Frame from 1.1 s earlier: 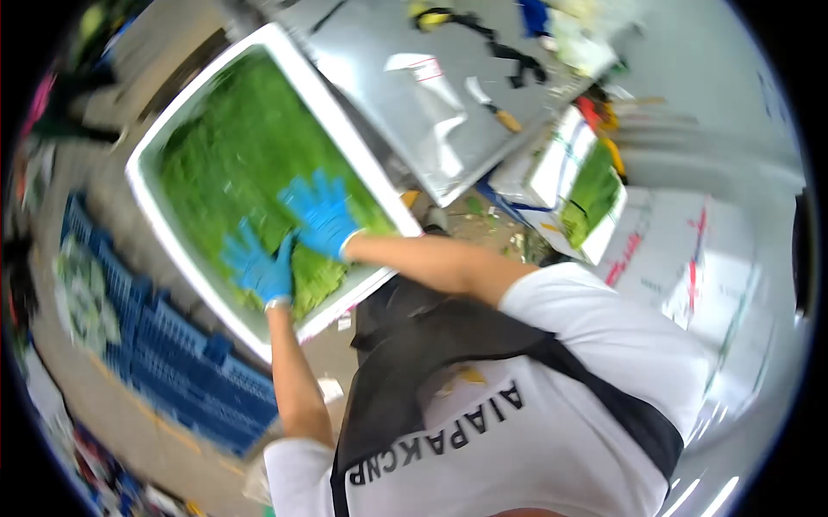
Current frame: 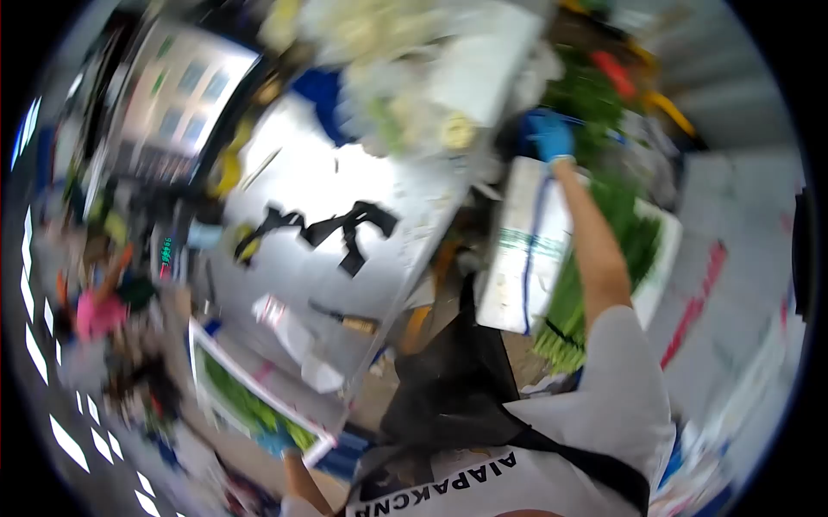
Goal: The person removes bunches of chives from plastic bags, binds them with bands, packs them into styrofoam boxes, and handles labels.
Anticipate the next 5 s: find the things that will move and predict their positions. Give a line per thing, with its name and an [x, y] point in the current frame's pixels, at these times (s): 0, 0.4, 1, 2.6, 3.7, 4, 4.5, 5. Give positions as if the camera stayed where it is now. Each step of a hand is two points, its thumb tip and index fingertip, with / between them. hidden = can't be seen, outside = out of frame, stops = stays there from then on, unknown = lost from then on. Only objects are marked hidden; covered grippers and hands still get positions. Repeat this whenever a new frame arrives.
clear plastic bag: hidden hidden [536, 133] [255, 453] [199, 495] [228, 409] [260, 414] [275, 382]
left hand: [279, 416]/[259, 421] [327, 470]/[302, 477] [310, 417]/[291, 410] [286, 480]/[285, 475] outside/[191, 515] [254, 465]/[255, 462] [267, 477]/[251, 477] [284, 443]/[283, 436]
right hand: [533, 128]/[532, 123] [526, 94]/[527, 94] [513, 176]/[531, 173] [216, 516]/outside [175, 500]/[162, 502] [250, 454]/[236, 453] [277, 470]/[261, 447] [283, 440]/[282, 415]

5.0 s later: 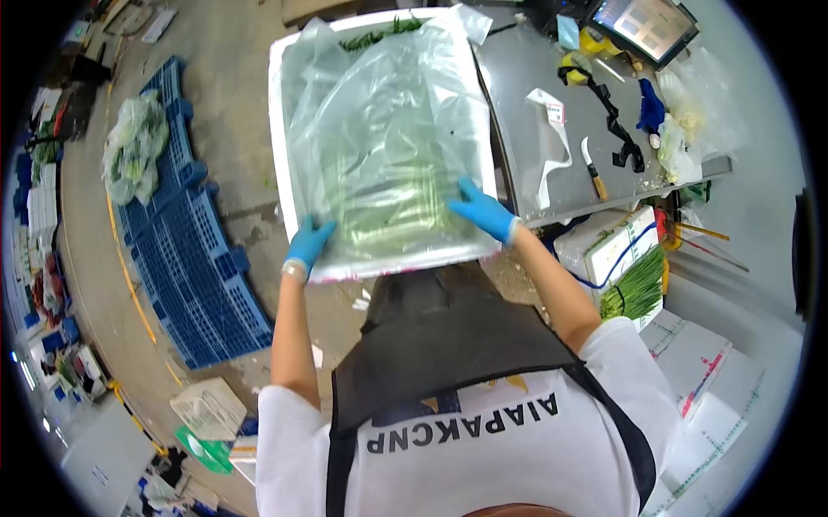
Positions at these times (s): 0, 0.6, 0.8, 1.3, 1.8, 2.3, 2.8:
white label strip with red-bordered sticker: [556, 129] [556, 129] [556, 129] [556, 129] [565, 169] [560, 235] [460, 351]
left hand: [331, 223]/[314, 216] [333, 93]/[311, 89] [328, 89]/[309, 88] [550, 115]/[544, 129] [576, 151]/[573, 146] [549, 252]/[549, 239] [466, 344]/[468, 335]
right hand: [450, 205]/[458, 179] [410, 63]/[446, 46] [422, 56]/[437, 51] [594, 152]/[597, 143] [584, 146]/[585, 145] [648, 193]/[646, 195] [479, 386]/[470, 359]

